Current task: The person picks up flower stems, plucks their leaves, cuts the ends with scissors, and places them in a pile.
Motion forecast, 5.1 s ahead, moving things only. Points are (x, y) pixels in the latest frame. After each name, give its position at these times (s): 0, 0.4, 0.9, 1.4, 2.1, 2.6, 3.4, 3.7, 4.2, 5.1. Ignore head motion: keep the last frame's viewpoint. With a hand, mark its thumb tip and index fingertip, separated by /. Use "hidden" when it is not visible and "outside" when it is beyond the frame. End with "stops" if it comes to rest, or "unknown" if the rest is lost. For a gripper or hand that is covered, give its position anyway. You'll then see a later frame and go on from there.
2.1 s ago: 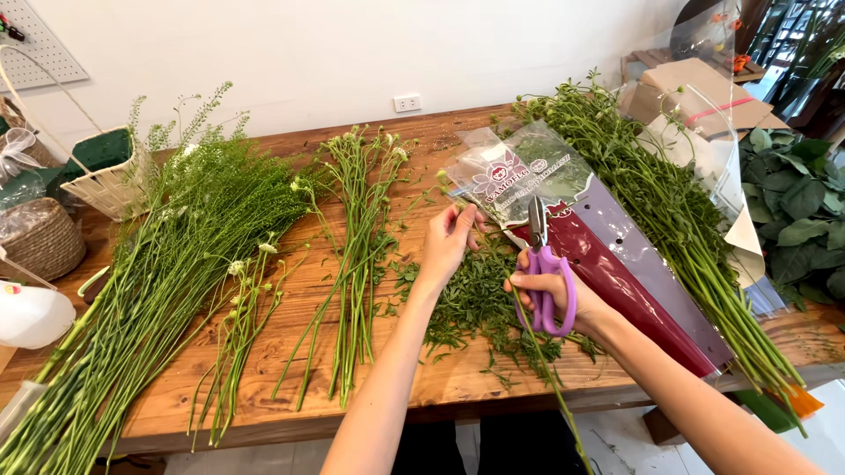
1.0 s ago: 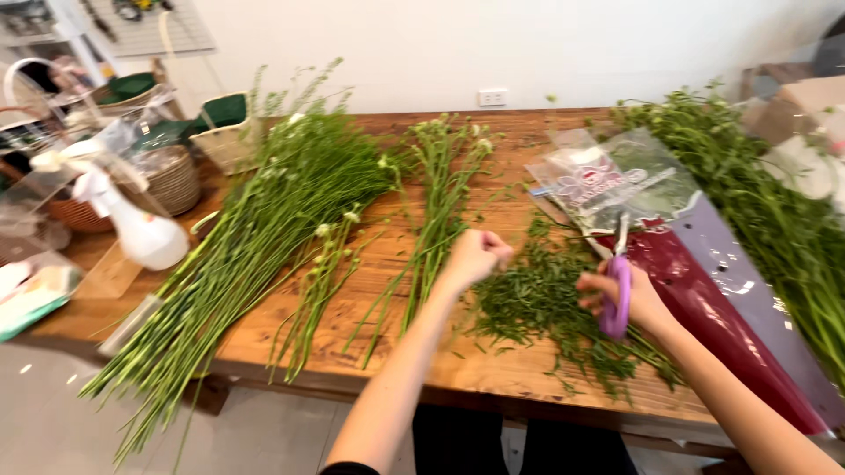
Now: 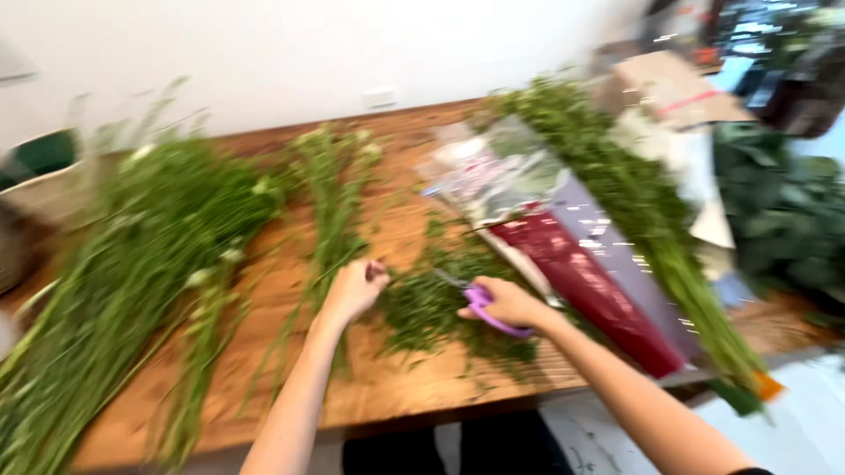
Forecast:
purple-handled scissors: (478, 298) (619, 231) (584, 259) (638, 250) (693, 188) (735, 129) (628, 252) (711, 170) (819, 84) (547, 256)
branched flower stem with buds: hidden hidden hidden hidden (677, 187) (705, 145) (653, 236) (691, 191) (750, 110) (428, 202)
left hand: (385, 277)/(385, 272) (427, 281)/(424, 277) (426, 284)/(425, 282) (425, 286)/(425, 285) (425, 282)/(425, 281) (426, 282)/(425, 286) (428, 286)/(428, 285) (427, 285)/(426, 285) (439, 258)/(445, 264) (421, 187)/(424, 192)
right hand: (459, 319)/(469, 294) (605, 252)/(609, 234) (582, 276)/(577, 256) (639, 268)/(635, 245) (663, 169)/(673, 166) (684, 137)/(700, 138) (623, 268)/(620, 253) (666, 182)/(686, 175) (733, 95)/(759, 82) (525, 250)/(529, 264)

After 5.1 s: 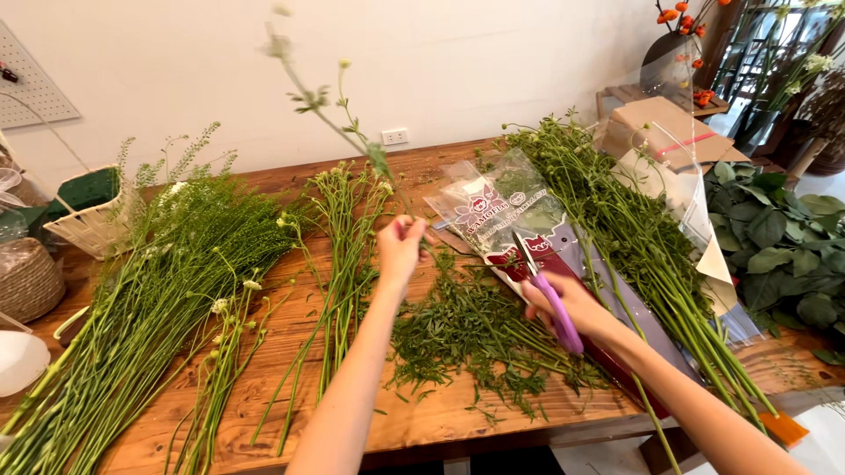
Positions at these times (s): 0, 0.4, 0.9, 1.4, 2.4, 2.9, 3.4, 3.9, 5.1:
purple-handled scissors: (544, 290) (528, 357) (559, 293) (551, 245) (548, 280) (561, 283) (553, 256) (555, 257) (546, 264)
branched flower stem with buds: (429, 237) (422, 247) (458, 252) (523, 258) (513, 290) (545, 300) (534, 287) (528, 291) (526, 293)
left hand: (423, 222)/(426, 227) (412, 224)/(417, 232) (455, 246)/(461, 251) (527, 283)/(529, 293) (441, 224)/(439, 218) (373, 219)/(375, 220) (436, 254)/(440, 252) (515, 276)/(503, 263) (499, 269)/(485, 278)
right hand: (522, 284)/(526, 298) (507, 322)/(511, 374) (531, 293)/(541, 302) (519, 251)/(536, 243) (524, 311)/(528, 292) (540, 301)/(547, 291) (515, 248)/(531, 246) (515, 256)/(536, 249) (509, 266)/(529, 257)

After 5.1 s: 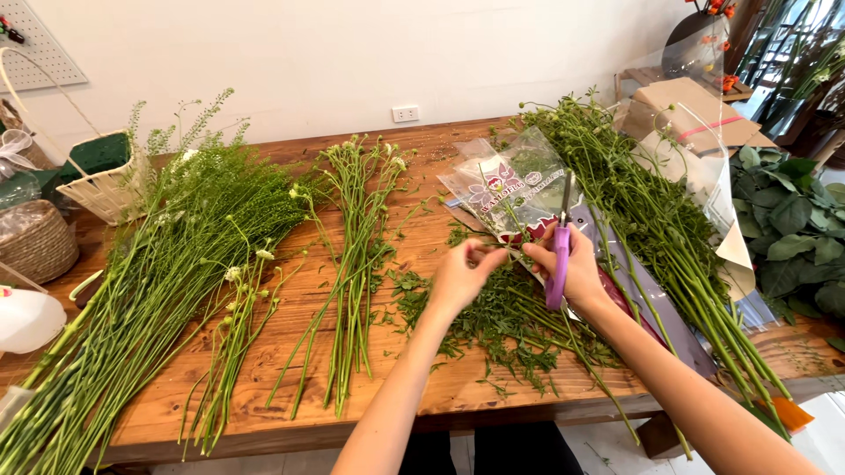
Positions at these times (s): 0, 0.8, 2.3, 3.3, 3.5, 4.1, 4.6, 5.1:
purple-handled scissors: (561, 245) (526, 264) (569, 292) (542, 261) (550, 250) (528, 257) (514, 287) (520, 291)
branched flower stem with buds: (539, 274) (527, 299) (565, 299) (516, 268) (526, 273) (501, 269) (474, 274) (477, 277)
left hand: (512, 249)/(497, 258) (420, 259)/(415, 265) (521, 275)/(505, 287) (502, 232)/(497, 239) (516, 253)/(510, 252) (494, 270)/(492, 277) (482, 282)/(480, 287) (484, 282)/(481, 287)
right hand: (523, 246)/(543, 238) (490, 271)/(505, 266) (546, 301)/(561, 287) (509, 262)/(523, 257) (519, 250)/(534, 245) (504, 238)/(505, 259) (508, 248)/(487, 298) (506, 255)/(496, 294)

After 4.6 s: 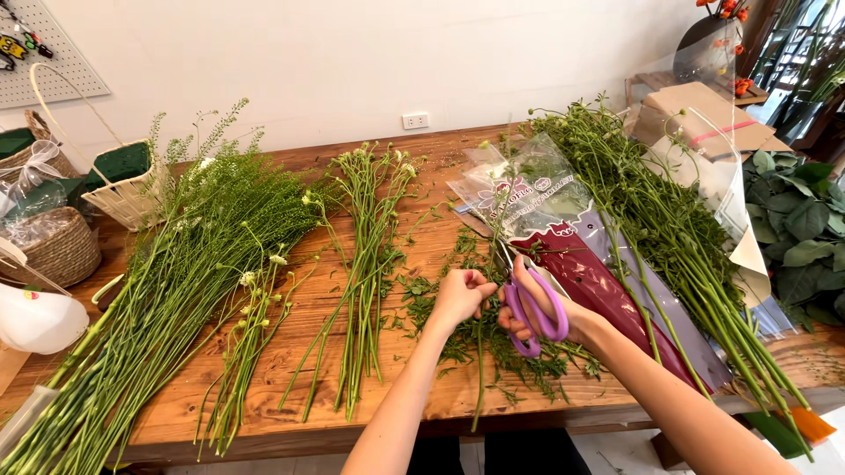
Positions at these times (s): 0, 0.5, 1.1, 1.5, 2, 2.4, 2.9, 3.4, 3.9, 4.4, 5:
purple-handled scissors: (526, 293) (531, 297) (534, 298) (534, 291) (538, 287) (554, 260) (551, 265) (553, 271) (544, 274) stops
branched flower stem with buds: (485, 280) (487, 283) (493, 283) (497, 278) (497, 279) (518, 293) (521, 274) (521, 273) (523, 285) (525, 287) (528, 292)
left hand: (493, 288)/(491, 293) (495, 287)/(492, 293) (502, 288)/(501, 298) (502, 281)/(505, 292) (504, 288)/(502, 297) (530, 302)/(523, 309) (508, 255)/(507, 249) (499, 245)/(497, 242) (474, 241)/(478, 251) (480, 251)/(473, 255) (475, 249)/(470, 260)
right hand: (519, 253)/(498, 304) (517, 261)/(507, 300) (516, 260)/(511, 303) (522, 254)/(510, 296) (528, 250)/(515, 285) (519, 263)/(539, 253) (514, 273)/(533, 260) (514, 282)/(533, 267) (509, 291)/(527, 273) (509, 298)/(522, 277) (511, 300)/(525, 281)

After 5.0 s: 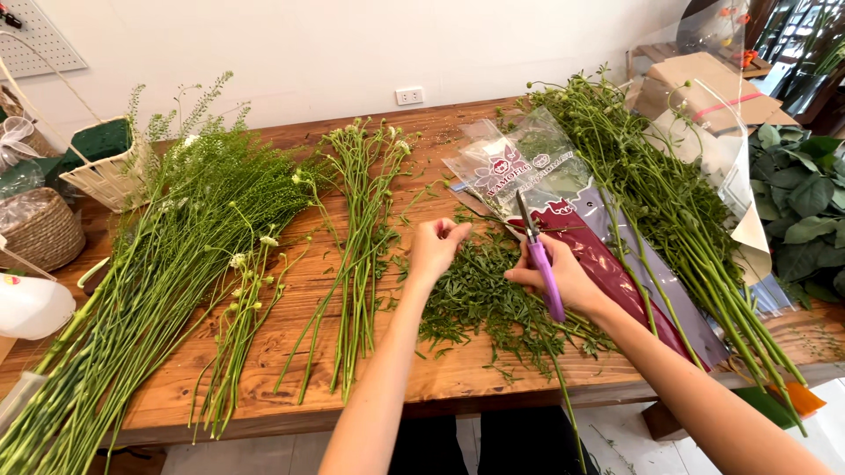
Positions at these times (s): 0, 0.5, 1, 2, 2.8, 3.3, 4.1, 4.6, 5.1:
purple-handled scissors: (539, 257) (531, 257) (537, 264) (551, 257) (530, 326) (525, 317) (496, 293) (493, 294) (623, 248)
branched flower stem with buds: (524, 270) (520, 269) (525, 275) (529, 273) (430, 221) (428, 206) (239, 294) hidden hidden
left hand: (470, 227)/(465, 238) (476, 233)/(468, 236) (460, 235)/(454, 243) (431, 207)/(442, 220) (442, 219)/(450, 230) (452, 226)/(458, 239) (238, 335)/(226, 352) (426, 275)/(424, 277) (448, 289)/(439, 284)
right hand: (506, 278)/(521, 259) (503, 284)/(516, 263) (509, 292)/(521, 270) (518, 271)/(530, 260) (526, 285)/(505, 335) (508, 283)/(504, 322) (474, 306)/(489, 302) (469, 307)/(477, 293) (614, 262)/(626, 250)

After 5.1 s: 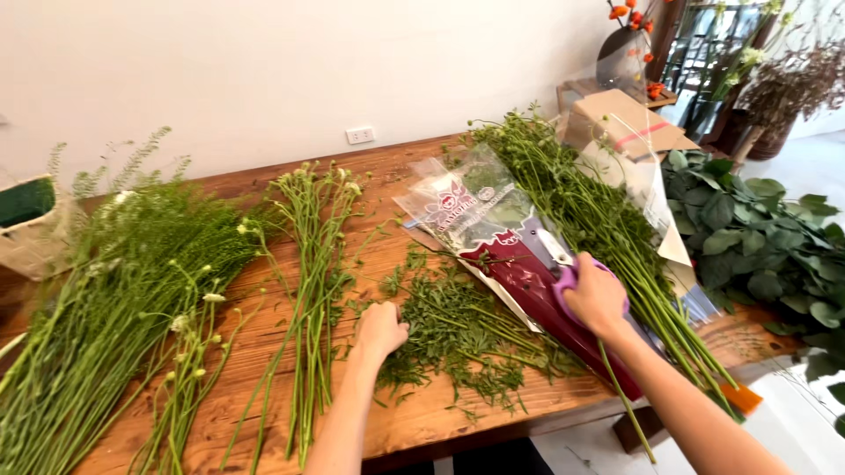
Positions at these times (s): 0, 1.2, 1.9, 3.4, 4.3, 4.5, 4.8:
purple-handled scissors: (570, 272) (551, 280) (624, 273) (624, 253) (521, 286) (531, 273) (548, 252)
long leafy flower stem: (578, 293) (504, 266) (379, 181) (440, 225) (483, 262) (503, 267) (518, 250)
left hand: (409, 328)/(400, 324) (511, 246)/(510, 248) (405, 142)/(408, 153) (449, 214)/(454, 221) (488, 248)/(489, 261) (513, 268)/(504, 283) (502, 279)/(497, 299)
right hand: (563, 286)/(573, 274) (522, 287)/(544, 279) (601, 283)/(616, 279) (611, 251)/(622, 269) (490, 298)/(503, 284) (498, 279)/(513, 269) (512, 256)/(531, 247)

